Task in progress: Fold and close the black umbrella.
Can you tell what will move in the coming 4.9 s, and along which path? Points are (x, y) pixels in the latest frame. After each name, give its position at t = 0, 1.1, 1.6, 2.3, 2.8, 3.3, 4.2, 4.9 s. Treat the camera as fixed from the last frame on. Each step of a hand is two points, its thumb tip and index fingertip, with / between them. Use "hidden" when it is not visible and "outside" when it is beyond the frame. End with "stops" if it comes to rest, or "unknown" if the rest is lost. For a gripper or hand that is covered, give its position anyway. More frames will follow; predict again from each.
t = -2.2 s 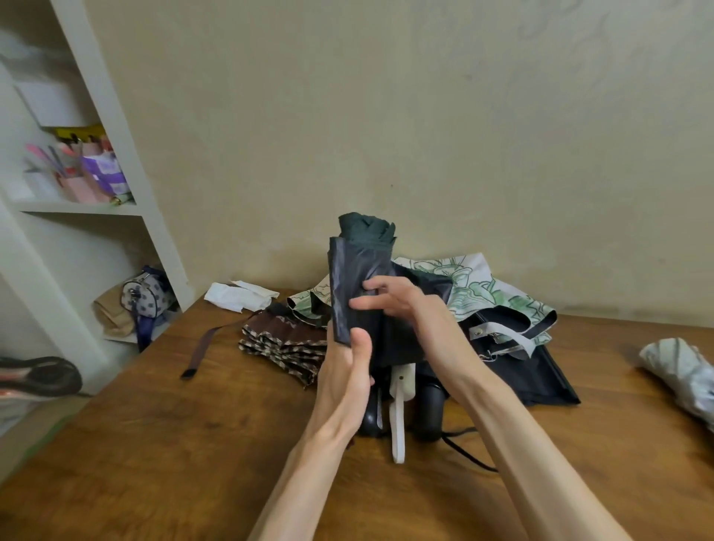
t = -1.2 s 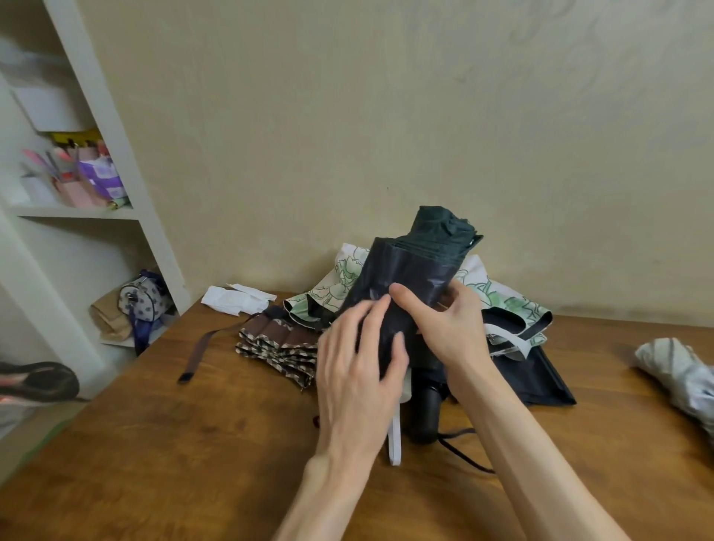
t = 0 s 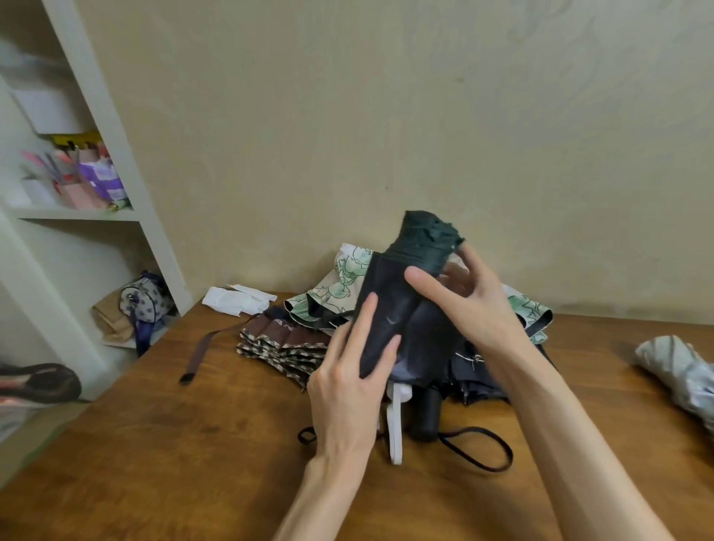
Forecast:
black folding umbrella with dark green top: (399, 301) (335, 294) (355, 301) (391, 294) (400, 291) (381, 292) (401, 300) (413, 293)
left hand: (397, 339)/(370, 293) (344, 318)/(311, 286) (378, 336)/(332, 283) (362, 329)/(349, 290) (374, 334)/(376, 296) (389, 325)/(366, 299) (406, 315)/(410, 309) (411, 299)/(417, 311)
right hand: (409, 272)/(427, 244) (386, 301)/(397, 281) (377, 298)/(367, 313) (377, 292)/(387, 283) (394, 290)/(400, 288) (371, 300)/(374, 282) (467, 292)/(478, 248) (487, 295)/(510, 284)

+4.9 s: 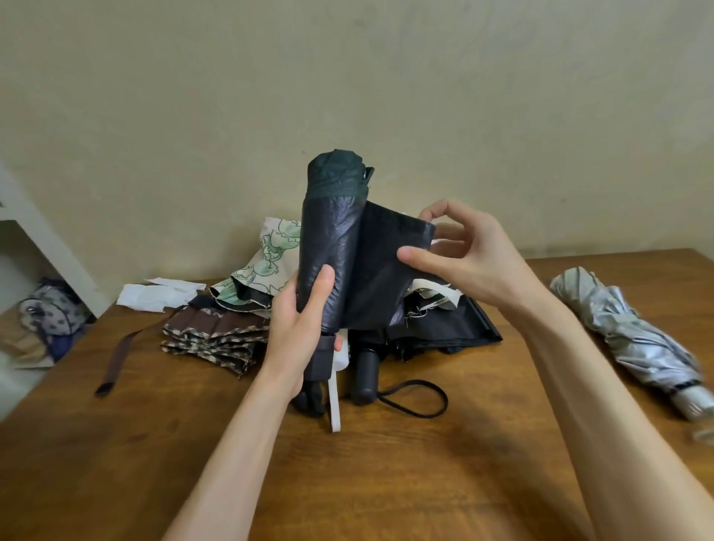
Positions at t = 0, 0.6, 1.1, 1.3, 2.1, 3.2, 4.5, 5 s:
black folding umbrella with dark green top: (331, 259) (329, 256) (304, 249) (290, 248) (275, 249) (301, 251) (316, 254) (332, 256)
left hand: (330, 266)/(341, 277) (327, 266)/(334, 279) (305, 255)/(310, 253) (294, 254)/(303, 257) (274, 249)/(278, 247) (304, 250)/(304, 251) (318, 264)/(307, 241) (334, 268)/(331, 253)
right hand: (404, 250)/(426, 236) (403, 236)/(420, 226) (372, 250)/(397, 268) (366, 275)/(372, 268) (364, 273)/(369, 292) (390, 242)/(391, 258) (387, 240)/(384, 256) (369, 232)/(356, 252)

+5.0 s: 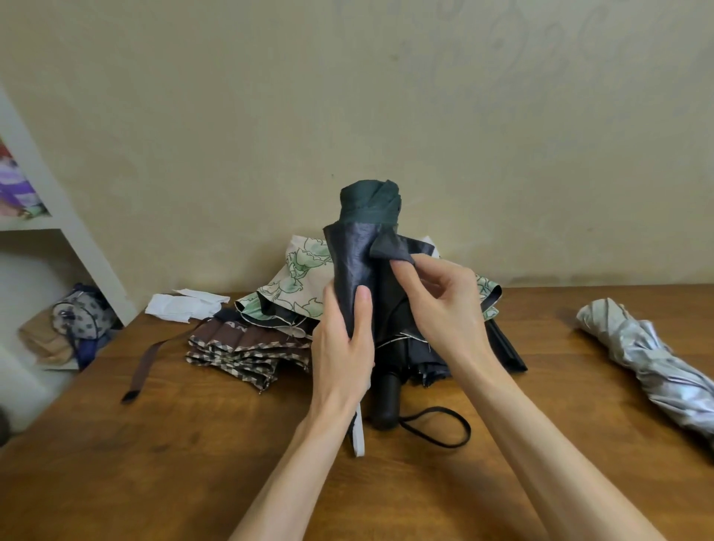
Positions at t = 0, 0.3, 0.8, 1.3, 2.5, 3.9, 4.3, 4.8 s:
black folding umbrella with dark green top: (361, 279) (375, 286) (356, 273) (345, 270) (326, 273) (305, 270) (333, 275) (355, 280)
left hand: (363, 291)/(359, 275) (366, 290)/(350, 267) (344, 279)/(338, 265) (329, 278)/(320, 259) (307, 280)/(318, 270) (288, 282)/(281, 267) (321, 287)/(314, 266) (358, 289)/(341, 257)
right hand: (399, 257)/(385, 276) (418, 256)/(429, 243) (443, 237)/(442, 253) (428, 245)/(421, 258) (398, 270)/(388, 285) (389, 287)/(391, 295) (412, 263)/(401, 276) (388, 266)/(369, 264)

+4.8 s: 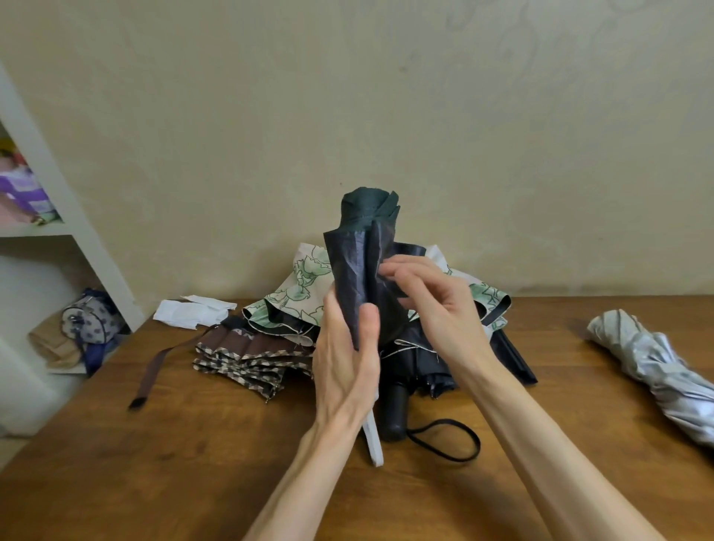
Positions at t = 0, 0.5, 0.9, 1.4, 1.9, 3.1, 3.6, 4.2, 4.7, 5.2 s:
black folding umbrella with dark green top: (364, 290) (352, 289) (356, 291) (391, 296) (390, 294) (370, 292) (385, 292) (364, 286) (339, 288) (326, 283)
left hand: (367, 300)/(350, 267) (371, 296)/(342, 268) (353, 297)/(342, 271) (388, 316)/(381, 278) (376, 330)/(380, 279) (350, 300)/(347, 266) (375, 311)/(361, 273) (345, 297)/(305, 249) (328, 293)/(293, 256) (311, 289)/(283, 255)
right hand: (397, 277)/(378, 275) (375, 318)/(358, 297) (385, 302)/(376, 297) (405, 252)/(414, 245) (374, 227)/(401, 229) (392, 268)/(427, 266) (366, 269)/(415, 260) (413, 263)/(449, 245) (414, 263)/(421, 286) (431, 291)/(433, 288)

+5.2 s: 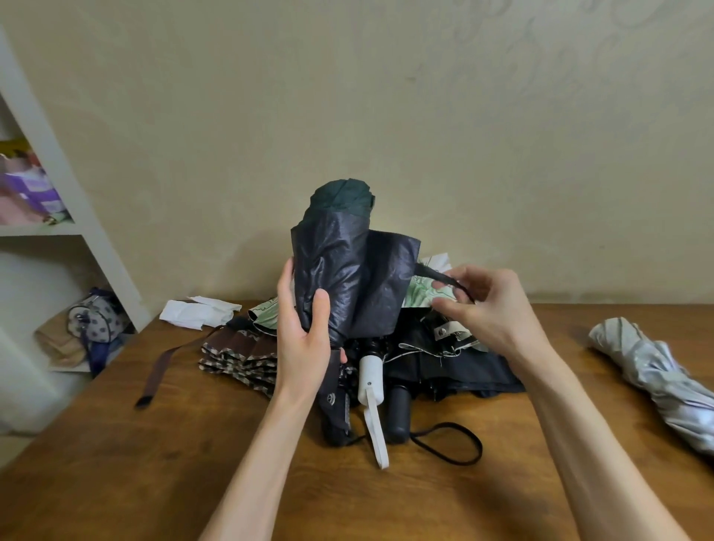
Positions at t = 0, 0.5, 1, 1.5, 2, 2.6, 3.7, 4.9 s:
black folding umbrella with dark green top: (332, 286) (310, 272) (339, 280) (343, 279) (362, 285) (367, 287) (372, 288) (336, 278)
left hand: (318, 291)/(291, 258) (295, 280)/(267, 249) (327, 287)/(299, 251) (332, 289)/(304, 252) (353, 298)/(321, 254) (360, 299)/(330, 251) (401, 320)/(344, 254) (319, 294)/(294, 257)
right hand: (436, 296)/(438, 292) (443, 254)/(422, 280) (392, 278)/(382, 304) (418, 258)/(395, 271) (402, 270)/(392, 277) (394, 273)/(403, 266) (413, 271)/(394, 271) (399, 303)/(394, 315)

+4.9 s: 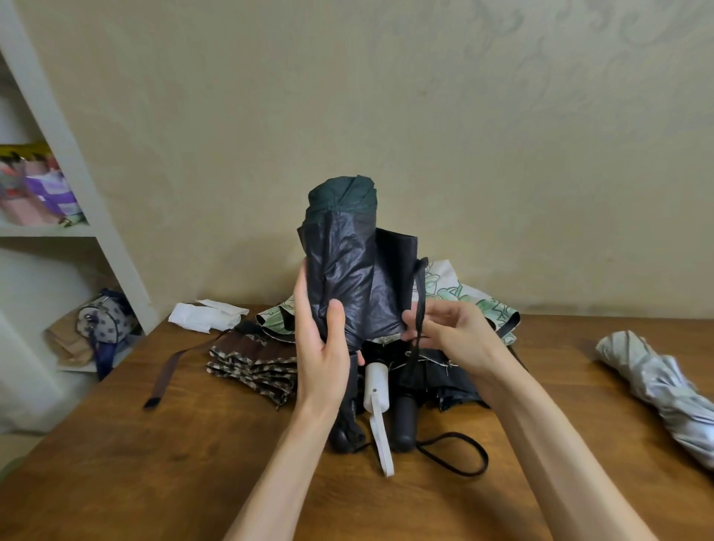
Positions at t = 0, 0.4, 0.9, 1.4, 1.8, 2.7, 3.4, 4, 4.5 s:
black folding umbrella with dark green top: (346, 286) (351, 287) (372, 295) (378, 297) (373, 300) (389, 314) (422, 341) (414, 332) (395, 324)
left hand: (329, 301)/(305, 264) (336, 303)/(307, 263) (365, 307)/(337, 257) (376, 326)/(348, 266) (370, 324)/(344, 267) (369, 343)/(375, 283) (386, 365)/(406, 304) (370, 359)/(377, 296) (368, 343)/(383, 287)
right hand: (407, 312)/(402, 324) (392, 323)/(408, 333) (405, 286)/(401, 298) (407, 293)/(415, 300) (417, 284)/(417, 301) (391, 283)/(408, 263) (421, 286)/(413, 281) (477, 249)/(454, 260) (496, 254)/(463, 256)

